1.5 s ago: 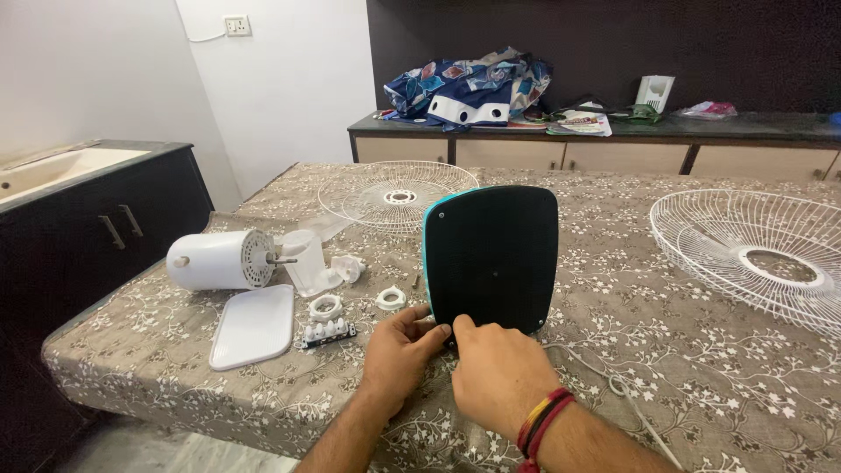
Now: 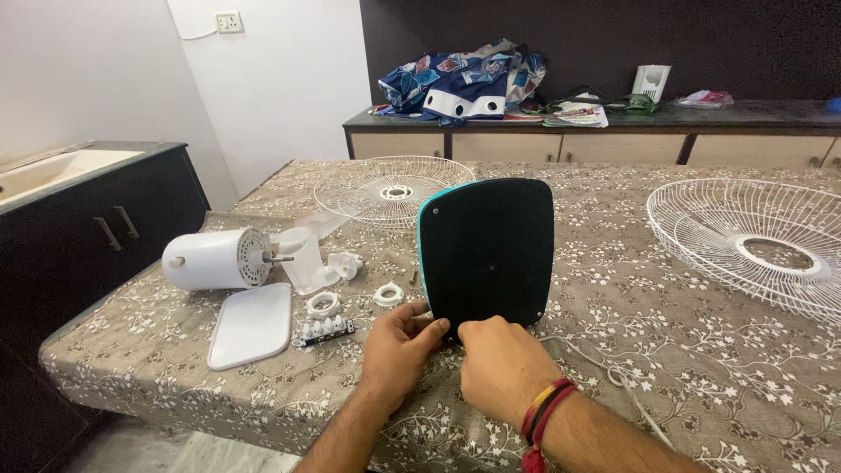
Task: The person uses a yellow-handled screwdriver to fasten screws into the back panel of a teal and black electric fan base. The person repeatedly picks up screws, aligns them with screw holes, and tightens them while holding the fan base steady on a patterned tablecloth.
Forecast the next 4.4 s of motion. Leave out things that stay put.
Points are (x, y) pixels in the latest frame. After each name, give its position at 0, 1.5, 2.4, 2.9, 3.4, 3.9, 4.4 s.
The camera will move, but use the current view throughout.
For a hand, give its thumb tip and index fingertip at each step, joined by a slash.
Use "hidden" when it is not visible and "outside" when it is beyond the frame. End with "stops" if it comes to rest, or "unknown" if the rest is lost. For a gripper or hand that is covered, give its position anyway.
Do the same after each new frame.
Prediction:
teal and black fan base: (486, 258) (480, 258) (457, 254) (464, 257) (463, 258) (455, 254) (454, 249)
yellow-handled screwdriver: hidden (545, 287) (533, 329) (528, 323) (538, 331) (525, 336) (510, 320)
left hand: (443, 323)/(432, 305) (444, 316)/(435, 296) (444, 317)/(440, 305) (448, 317)/(441, 298) (435, 317)/(408, 296) (461, 318)/(428, 289) (456, 315)/(432, 291)
right hand: (477, 363)/(474, 357) (543, 296)/(533, 295) (531, 304)/(523, 313) (541, 297)/(528, 300) (539, 297)/(530, 301) (519, 311)/(513, 315) (498, 321)/(506, 334)

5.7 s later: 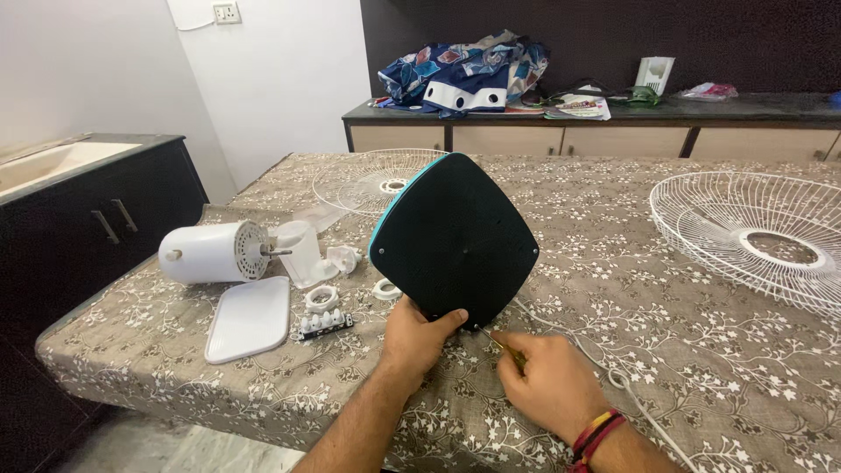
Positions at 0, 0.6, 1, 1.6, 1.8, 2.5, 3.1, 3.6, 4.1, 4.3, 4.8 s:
teal and black fan base: (455, 242) (456, 239) (465, 245) (461, 238) (454, 240) (455, 239) (455, 238) (450, 240) (456, 241) (473, 250) (507, 264)
yellow-handled screwdriver: (507, 348) (486, 330) (486, 331) (485, 326) (486, 326) (490, 331) (487, 328) (521, 353) (535, 310) (553, 302) (602, 272)
left hand: (464, 315)/(445, 297) (466, 310)/(450, 297) (467, 312)/(454, 296) (471, 303)/(452, 293) (467, 301)/(451, 289) (468, 298)/(448, 285) (468, 298)/(447, 287) (467, 298)/(451, 292) (439, 277)/(442, 284) (465, 299)/(453, 293) (450, 289)/(450, 279)
right hand: (506, 357)/(494, 337) (509, 356)/(504, 340) (497, 340)/(493, 340) (499, 343)/(495, 332) (500, 337)/(495, 335) (496, 342)/(503, 347) (496, 333)/(501, 338) (503, 335)/(492, 348) (510, 313)/(511, 305) (518, 296)/(527, 283) (577, 259)/(575, 263)

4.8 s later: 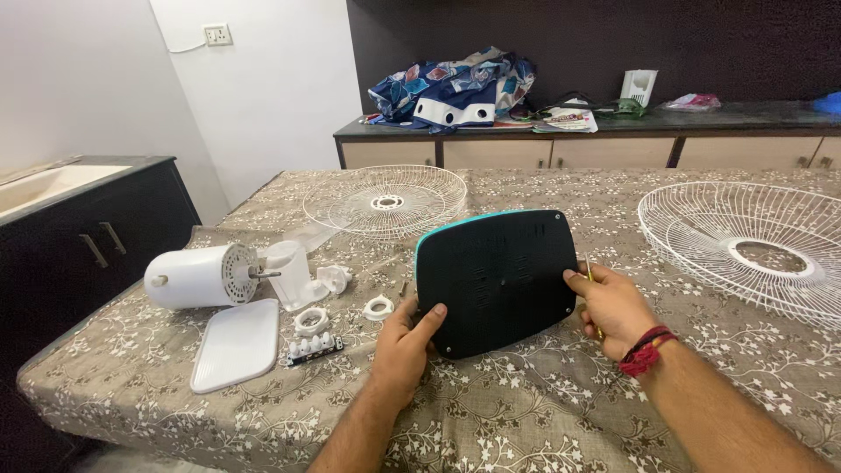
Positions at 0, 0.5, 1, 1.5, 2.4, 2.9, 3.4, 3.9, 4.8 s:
teal and black fan base: (497, 281) (488, 284) (468, 268) (465, 277) (499, 251) (494, 242) (528, 206) (501, 244) (508, 272)
yellow-handled screwdriver: (591, 286) (591, 280) (567, 280) (564, 275) (559, 338) (543, 316) (606, 211) (594, 228) (573, 258)
left hand: (440, 308)/(440, 298) (414, 296)/(421, 290) (443, 322)/(428, 301) (416, 301)/(425, 288) (443, 311)/(443, 293) (481, 339)/(467, 322) (404, 297)/(405, 282) (476, 342)/(453, 288) (451, 325)/(450, 324)
right hand: (567, 275)/(565, 278) (552, 282)/(572, 226) (530, 293)/(549, 261) (526, 289)/(523, 258) (536, 278)/(550, 287) (502, 310)/(516, 299) (575, 238)/(564, 197) (534, 246)/(501, 242) (540, 251)/(552, 216)

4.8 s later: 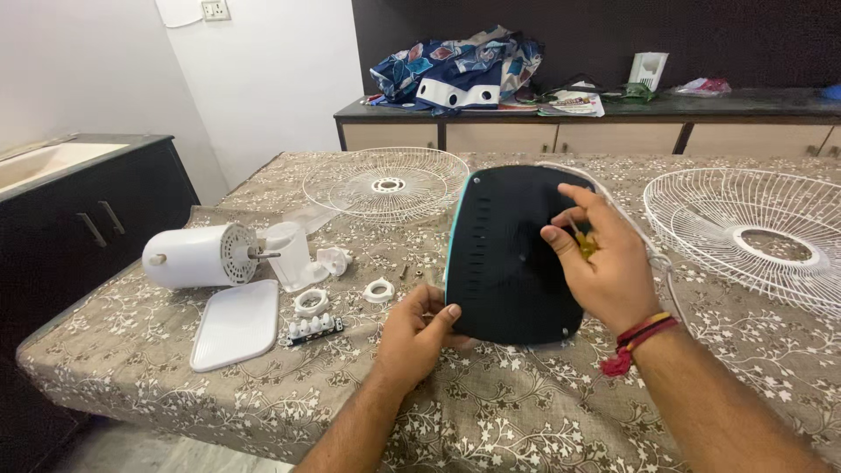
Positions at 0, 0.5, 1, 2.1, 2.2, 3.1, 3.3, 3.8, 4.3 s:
yellow-handled screwdriver: (583, 242) (647, 199) (656, 263) (590, 305) (595, 304) (521, 307) (511, 316) stops
white power cord: (658, 260) (570, 168) (618, 248) (613, 264) stops
left hand: (455, 308)/(455, 307) (458, 310)/(462, 305) (459, 314)/(457, 294) (444, 317)/(440, 293) (449, 310)/(440, 291) (346, 282)/(345, 277) (335, 295)/(344, 289) (344, 302)/(358, 305) (356, 311)/(363, 285)
right hand: (549, 234)/(563, 198) (633, 156)/(612, 156) (633, 243)/(620, 250) (558, 294)/(571, 281) (572, 288)/(575, 290) (515, 317)/(510, 325) (508, 323)/(508, 331) stops

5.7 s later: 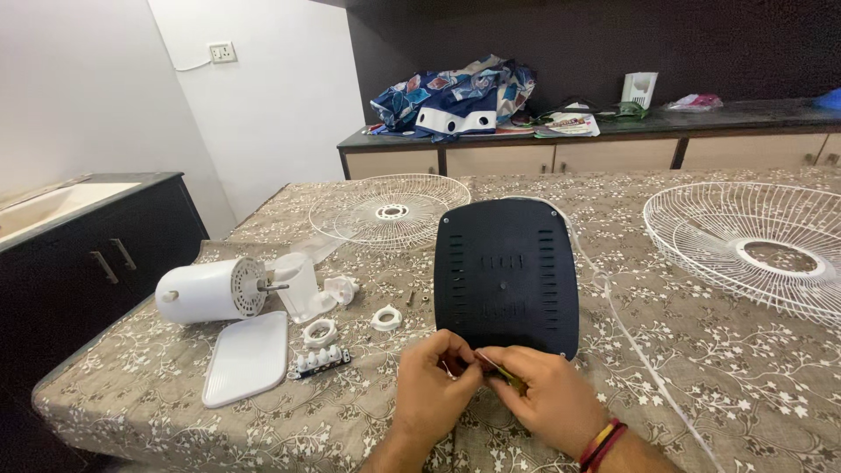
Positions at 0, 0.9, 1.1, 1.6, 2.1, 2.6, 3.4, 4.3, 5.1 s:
teal and black fan base: (506, 281) (505, 285) (512, 287) (500, 287) (516, 285) (540, 278) (588, 256) (538, 267) (519, 278)
yellow-handled screwdriver: (506, 373) (525, 342) (537, 344) (533, 346) (546, 337) (570, 325) (636, 334) (621, 327) (639, 295)
white power cord: (606, 286) (606, 286) (606, 286) (606, 286) (606, 286) (606, 286) (606, 286) (606, 286) (641, 255)
left hand: (477, 361)/(467, 359) (453, 342)/(437, 318) (454, 337)/(441, 307) (446, 342)/(434, 324) (462, 339)/(453, 325) (503, 360)/(483, 338) (524, 373)/(499, 308) (487, 312)/(467, 285) (463, 335)/(449, 295)
right hand: (493, 378)/(482, 349) (504, 341)/(503, 335) (510, 339)/(509, 332) (506, 344)/(501, 336) (521, 334)/(514, 327) (544, 315)/(541, 313) (613, 297)/(610, 299) (589, 306)/(585, 308) (610, 274)/(597, 274)

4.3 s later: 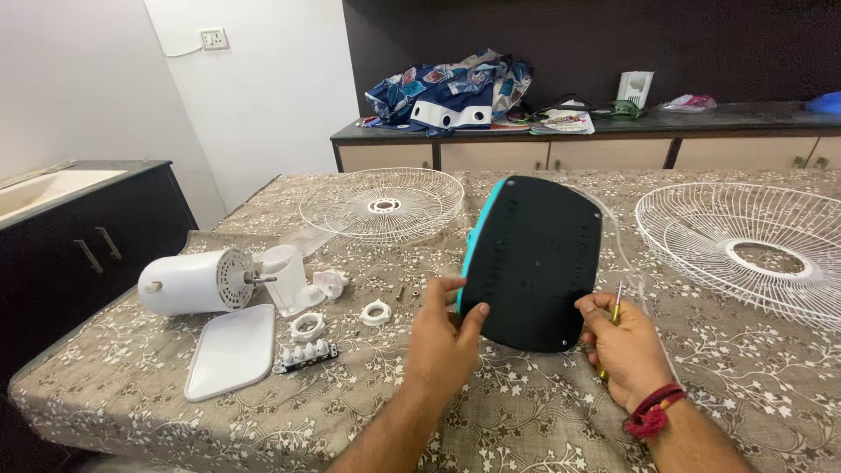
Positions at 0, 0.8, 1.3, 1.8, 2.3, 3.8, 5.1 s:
teal and black fan base: (532, 264) (512, 275) (515, 278) (517, 282) (520, 278) (527, 275) (529, 277)
yellow-handled screwdriver: (614, 326) (632, 294) (622, 287) (623, 302) (532, 327) (522, 351) (511, 352)
white power cord: (639, 280) (636, 254) (603, 267) (618, 368) (645, 374) stops
left hand: (480, 308)/(460, 281) (454, 331)/(442, 290) (451, 327)/(444, 288) (452, 335)/(448, 295) (461, 337)/(448, 298) (469, 341)/(452, 302) (478, 345)/(466, 314)
right hand: (582, 304)/(578, 306) (604, 273)/(591, 273) (612, 244)/(599, 253) (633, 248)/(621, 266) (505, 338)/(506, 344) (490, 362)/(493, 361) (486, 360)/(488, 355)

